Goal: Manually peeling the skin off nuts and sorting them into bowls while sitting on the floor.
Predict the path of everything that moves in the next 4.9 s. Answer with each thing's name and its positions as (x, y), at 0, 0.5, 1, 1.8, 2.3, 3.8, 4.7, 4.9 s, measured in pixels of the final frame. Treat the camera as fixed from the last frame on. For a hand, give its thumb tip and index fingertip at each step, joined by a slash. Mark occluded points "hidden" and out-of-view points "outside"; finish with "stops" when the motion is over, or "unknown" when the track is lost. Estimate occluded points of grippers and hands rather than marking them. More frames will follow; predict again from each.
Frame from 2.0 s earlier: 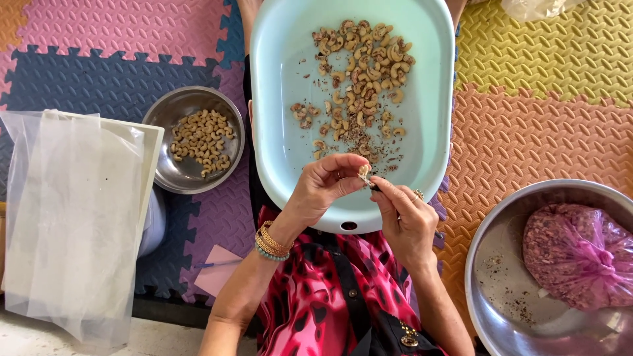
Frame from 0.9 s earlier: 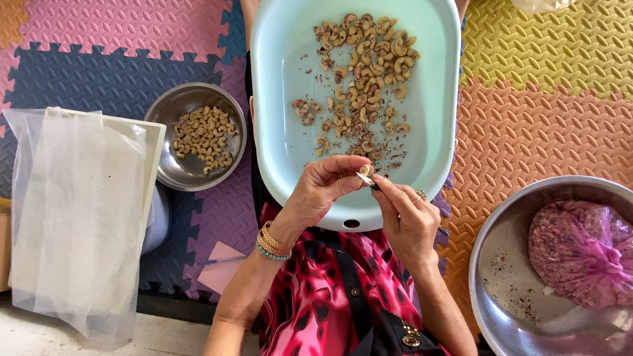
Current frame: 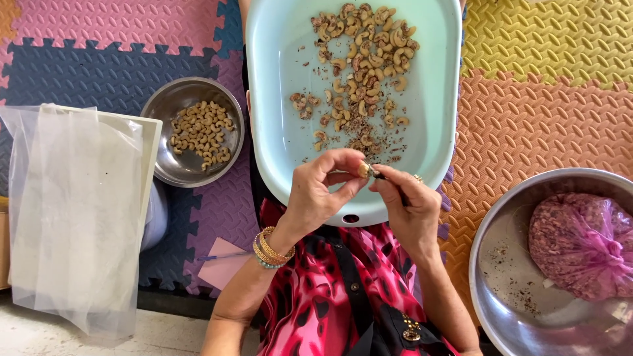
small black-handled knife: (380, 176) (392, 167) (400, 160) (395, 159) (390, 153) (374, 176) stops
cashew nut: (364, 169) (328, 161) hidden hidden hidden hidden hidden hidden
left hand: (368, 183)/(362, 157) (332, 172)/(328, 147) (229, 111)/(223, 89) (347, 118)/(349, 114) (368, 169)/(378, 151) (361, 172)/(367, 147) (362, 180)/(368, 158) (362, 180)/(365, 157)
right hand: (379, 178)/(375, 167) (384, 175)/(381, 161) (394, 168)/(391, 155) (390, 169)/(387, 156) (374, 157)/(377, 147) (379, 181)/(370, 169) stops

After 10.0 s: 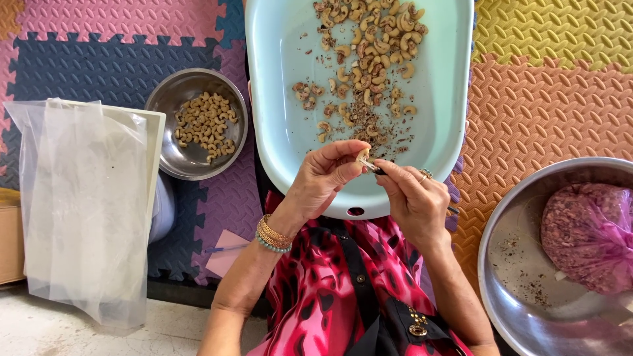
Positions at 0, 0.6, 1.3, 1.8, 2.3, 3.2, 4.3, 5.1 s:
small black-handled knife: (380, 171) (378, 165) (379, 168) (394, 160) (389, 159) (377, 172) stops
cashew nut: (363, 155) (361, 156) (362, 155) (359, 155) (370, 168) (363, 156) stops
left hand: (362, 166)/(365, 143) (360, 166)/(362, 142) (356, 162)/(363, 143) (350, 158)/(362, 148) (365, 175)/(371, 157) (362, 168)/(363, 146) (356, 161)/(356, 148) (355, 160)/(355, 148)
right hand: (383, 174)/(378, 165) (382, 165)/(380, 155) (382, 170)/(379, 161) (396, 161)/(390, 152) (373, 161)/(376, 157) (380, 173)/(374, 160) stops

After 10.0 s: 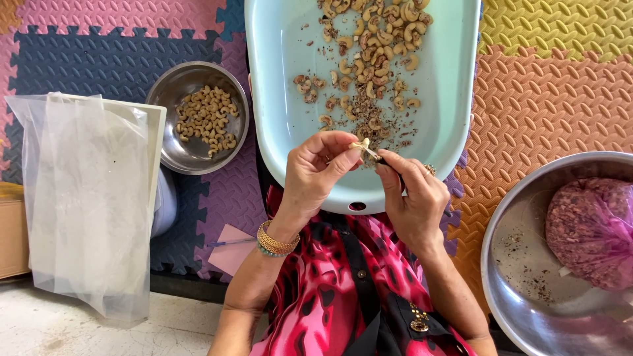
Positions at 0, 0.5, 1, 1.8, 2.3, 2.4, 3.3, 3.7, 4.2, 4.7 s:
small black-handled knife: (382, 161) (379, 159) (381, 163) (385, 160) (382, 162) (390, 158) (405, 162) (399, 172) (380, 180) (378, 178)
cashew nut: (361, 144) (361, 146) (360, 140) (362, 143) (365, 147) (366, 150) (371, 161) (368, 165) (363, 163) (362, 162)
left hand: (361, 152)/(355, 138) (360, 156)/(355, 144) (356, 149)/(353, 140) (359, 154)/(355, 145) (362, 158)/(357, 149) (362, 162)/(358, 153) (370, 172)/(369, 153) (369, 178)/(369, 156) (365, 179)/(363, 155) (364, 180)/(360, 155)
right hand: (382, 161)/(380, 152) (382, 161)/(382, 154) (381, 163)/(380, 155) (385, 161)/(386, 155) (382, 161)/(383, 155) (389, 159)/(391, 153) (378, 157)/(380, 152) (378, 162)/(382, 161) (381, 184)/(378, 177) (380, 181)/(377, 174)

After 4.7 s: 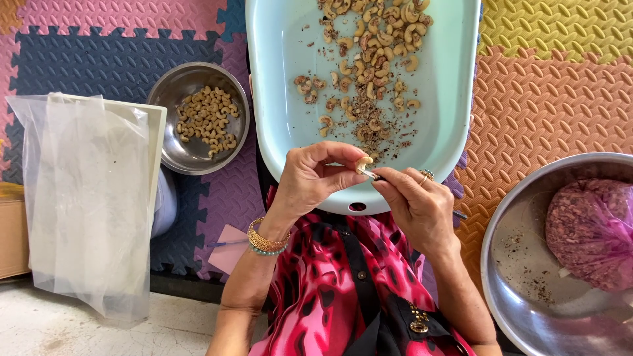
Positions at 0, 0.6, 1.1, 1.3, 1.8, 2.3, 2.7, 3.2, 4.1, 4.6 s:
small black-handled knife: (379, 178) (403, 160) (407, 153) (405, 155) (391, 159) (372, 171) (372, 173) (374, 171) stops
cashew nut: (363, 162) (320, 139) hidden hidden hidden hidden hidden hidden hidden hidden
cashew nut: hidden hidden hidden hidden (340, 139) (353, 156) (353, 160) (354, 157) stops
left hand: (365, 180)/(360, 155) (331, 148)/(324, 131) (208, 97)/(206, 90) (315, 138)/(319, 126) (342, 148)/(346, 132) (354, 169)/(357, 144) (356, 176)/(359, 150) (357, 169)/(357, 148) (359, 165)/(354, 142) (355, 164)/(344, 148)
right hand: (381, 181)/(378, 174) (405, 164)/(402, 155) (406, 155)/(405, 149) (402, 157)/(403, 150) (392, 163)/(389, 157) (372, 174)/(368, 167) (373, 175)/(368, 168) (376, 173)/(371, 166) stops

